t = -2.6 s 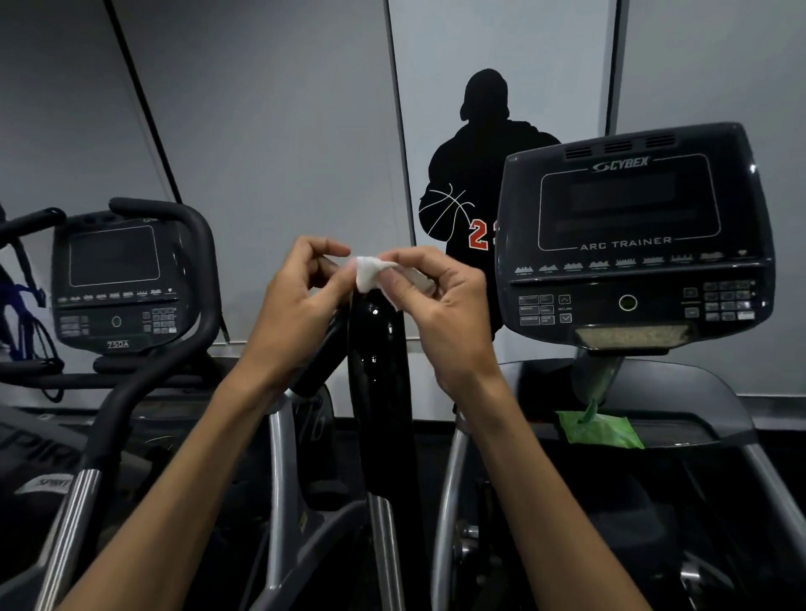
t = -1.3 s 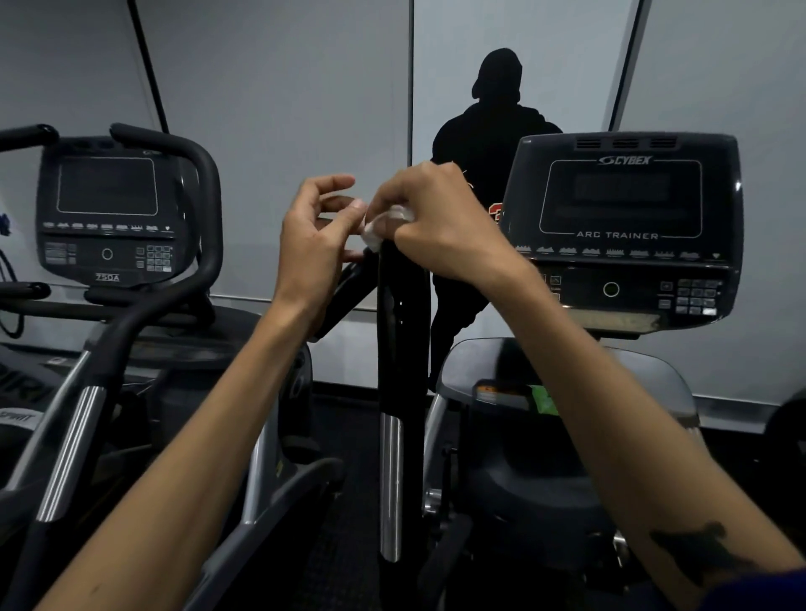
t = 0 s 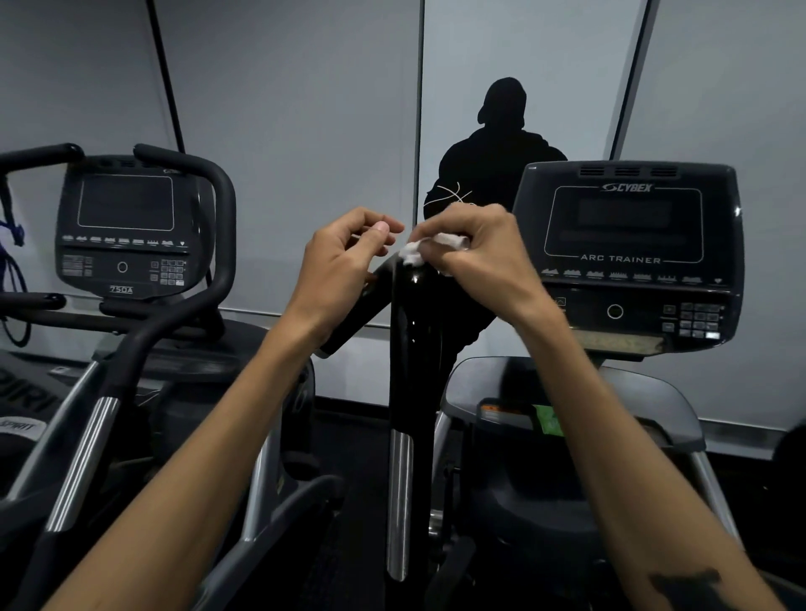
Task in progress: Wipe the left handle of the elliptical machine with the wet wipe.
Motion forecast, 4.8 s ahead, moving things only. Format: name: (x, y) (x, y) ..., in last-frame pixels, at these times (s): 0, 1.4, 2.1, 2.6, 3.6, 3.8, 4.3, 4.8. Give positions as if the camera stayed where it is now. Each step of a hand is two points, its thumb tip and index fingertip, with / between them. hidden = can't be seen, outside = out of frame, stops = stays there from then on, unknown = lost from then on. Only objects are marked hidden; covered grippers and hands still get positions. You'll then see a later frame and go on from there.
white wet wipe: (426, 248) hidden (394, 218) (390, 248) (379, 273) (379, 292) (397, 243) (420, 276)
left hand: (379, 224)/(400, 232) (407, 246)/(412, 241) (393, 225)/(391, 197) (391, 260)/(396, 246) (392, 287)/(388, 272) (388, 307)/(388, 291) (404, 241)/(403, 245) (397, 276)/(410, 274)
right hand: (422, 251)/(410, 244) (413, 306)/(420, 289) (419, 231)/(409, 206) (460, 258)/(450, 243) (443, 272)/(433, 258) (446, 269)/(436, 256) (447, 278)/(438, 263) (453, 265)/(445, 247)

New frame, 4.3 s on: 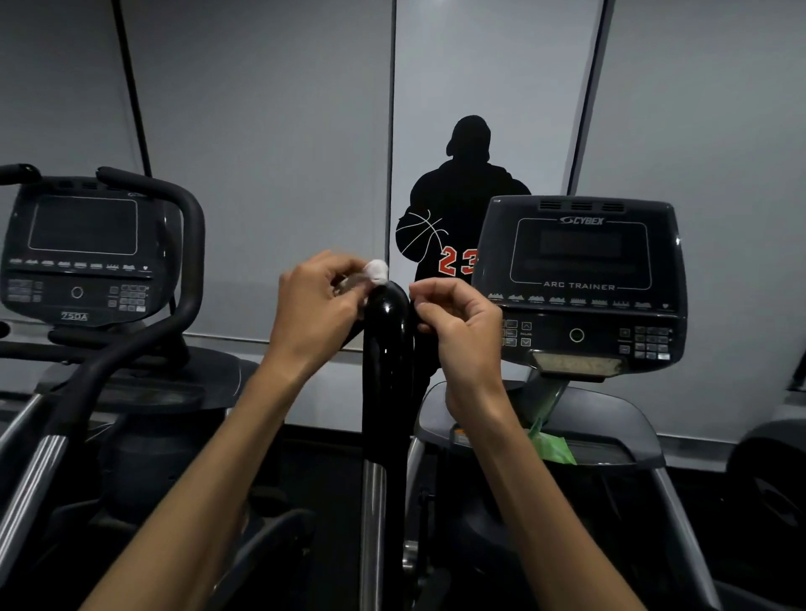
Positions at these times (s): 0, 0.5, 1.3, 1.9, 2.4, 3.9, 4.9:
white wet wipe: (370, 273) (393, 305) (382, 292) (401, 309) (373, 240) (390, 270) (410, 318)
left hand: (376, 272)/(376, 274) (370, 305)/(383, 304) (368, 291)/(377, 292) (379, 301)/(397, 306) (387, 239)/(378, 232) (352, 287)/(378, 272) (353, 274)/(382, 263)
right hand: (419, 307)/(410, 292) (424, 294)/(416, 277) (437, 287)/(427, 273) (443, 293)/(433, 278) (427, 283)/(423, 266) (393, 269)/(394, 265) (413, 317)/(410, 308)

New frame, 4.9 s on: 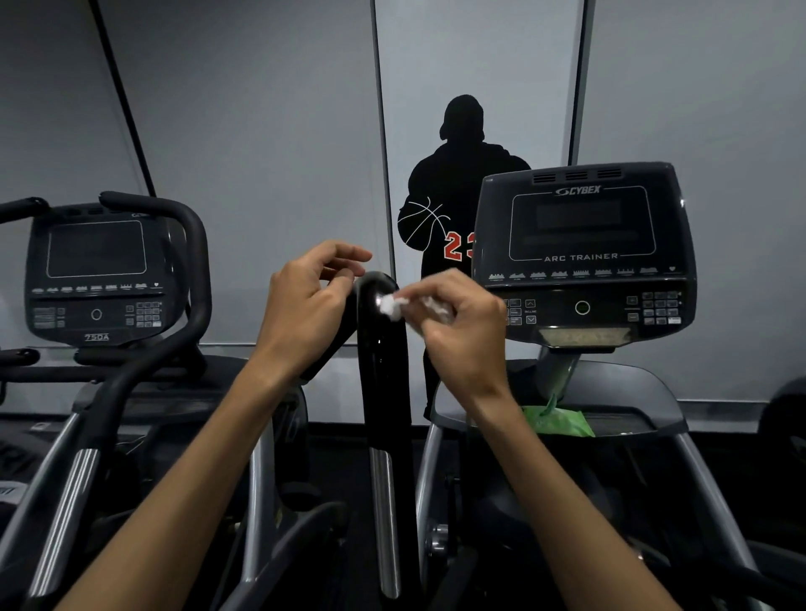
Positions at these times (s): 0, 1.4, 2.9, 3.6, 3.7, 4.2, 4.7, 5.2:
white wet wipe: (401, 306) (388, 266) (388, 268) (390, 274) (384, 294) (366, 297) (357, 285) (364, 306)
left hand: (341, 270)/(368, 255) (371, 286)/(385, 276) (365, 285)/(348, 245) (369, 285)/(354, 255) (369, 287)/(352, 260) (319, 290)/(326, 266) (311, 284)/(322, 269) (336, 284)/(347, 273)
right hand: (404, 305)/(399, 297) (391, 268)/(395, 265) (398, 278)/(396, 272) (390, 276)/(387, 271) (372, 296)/(366, 291) (384, 294)/(363, 295) (373, 278)/(357, 289) (374, 301)/(356, 305)

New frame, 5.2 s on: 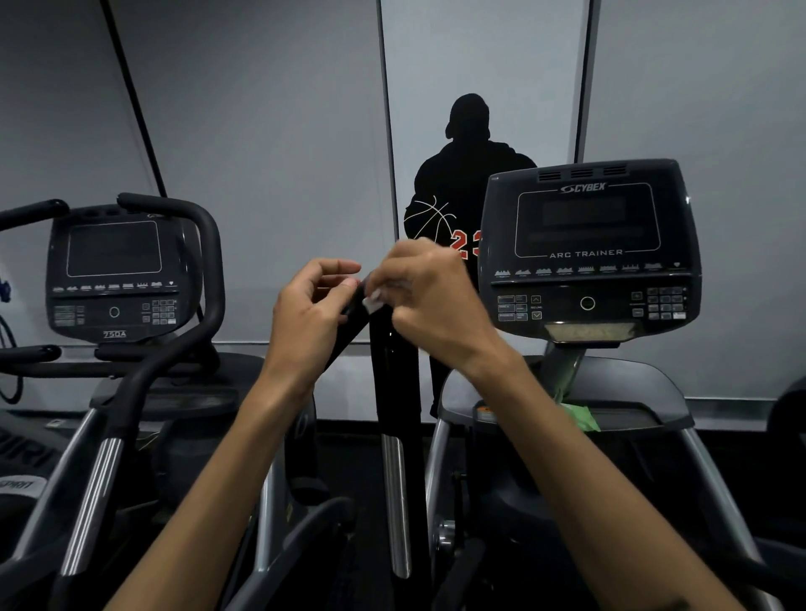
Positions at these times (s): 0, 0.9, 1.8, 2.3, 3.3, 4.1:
white wet wipe: (375, 300) (417, 335) (417, 293) (418, 322) (416, 346) (351, 354)
left hand: (349, 279)/(360, 269) (348, 316)/(376, 287) (366, 315)/(389, 290) (358, 318)/(380, 293) (366, 310)/(385, 308) (330, 307)/(356, 300)
right hand: (385, 295)/(368, 299) (420, 333)/(416, 327) (405, 308)/(414, 301) (404, 334)/(408, 319) (412, 349)/(413, 342) (379, 360)/(360, 355)

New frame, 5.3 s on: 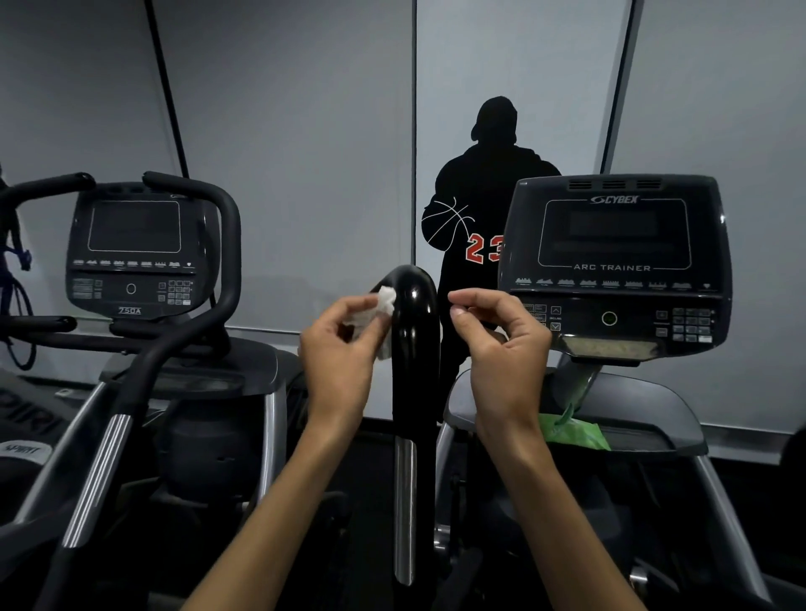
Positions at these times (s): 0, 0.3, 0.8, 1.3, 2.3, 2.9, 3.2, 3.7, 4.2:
white wet wipe: (379, 311) (381, 323) (381, 348) (383, 341) hidden (410, 303) (448, 320) (416, 333) (403, 322)
left hand: (391, 309)/(385, 299) (389, 324)/(385, 315) (392, 350)/(388, 334) (397, 336)/(409, 318) (423, 372)/(418, 346) (415, 290)/(402, 279) (402, 300)/(413, 293) (375, 317)/(387, 311) (377, 319)/(387, 295)
right hand: (455, 309)/(449, 297) (467, 307)/(461, 295) (423, 329)/(423, 308) (433, 343)/(426, 323) (476, 352)/(469, 337) (449, 319)/(448, 303) (457, 302)/(463, 292) (428, 337)/(423, 318) (406, 327)/(406, 314)

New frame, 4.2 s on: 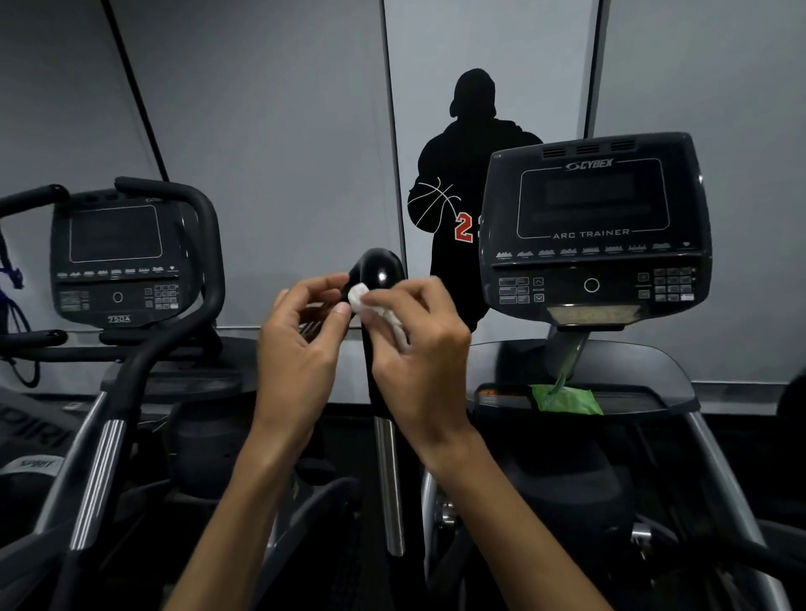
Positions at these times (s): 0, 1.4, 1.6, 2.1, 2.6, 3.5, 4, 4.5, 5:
white wet wipe: (369, 304) (418, 325) (419, 320) (419, 349) (420, 357) (418, 373) (417, 383) (425, 376) (421, 359)
left hand: (344, 303)/(351, 278) (374, 316)/(390, 293) (380, 321)/(390, 295) (383, 324)/(390, 292) (389, 330)/(392, 289) (391, 329)/(399, 288) (389, 331)/(393, 289) stops
right hand: (372, 308)/(371, 296) (417, 323)/(418, 320) (417, 314)/(417, 306) (413, 319)/(409, 309) (402, 324)/(384, 315) (382, 326)/(367, 318) (401, 344)/(384, 338) (417, 361)/(416, 349) (413, 347)/(416, 340)

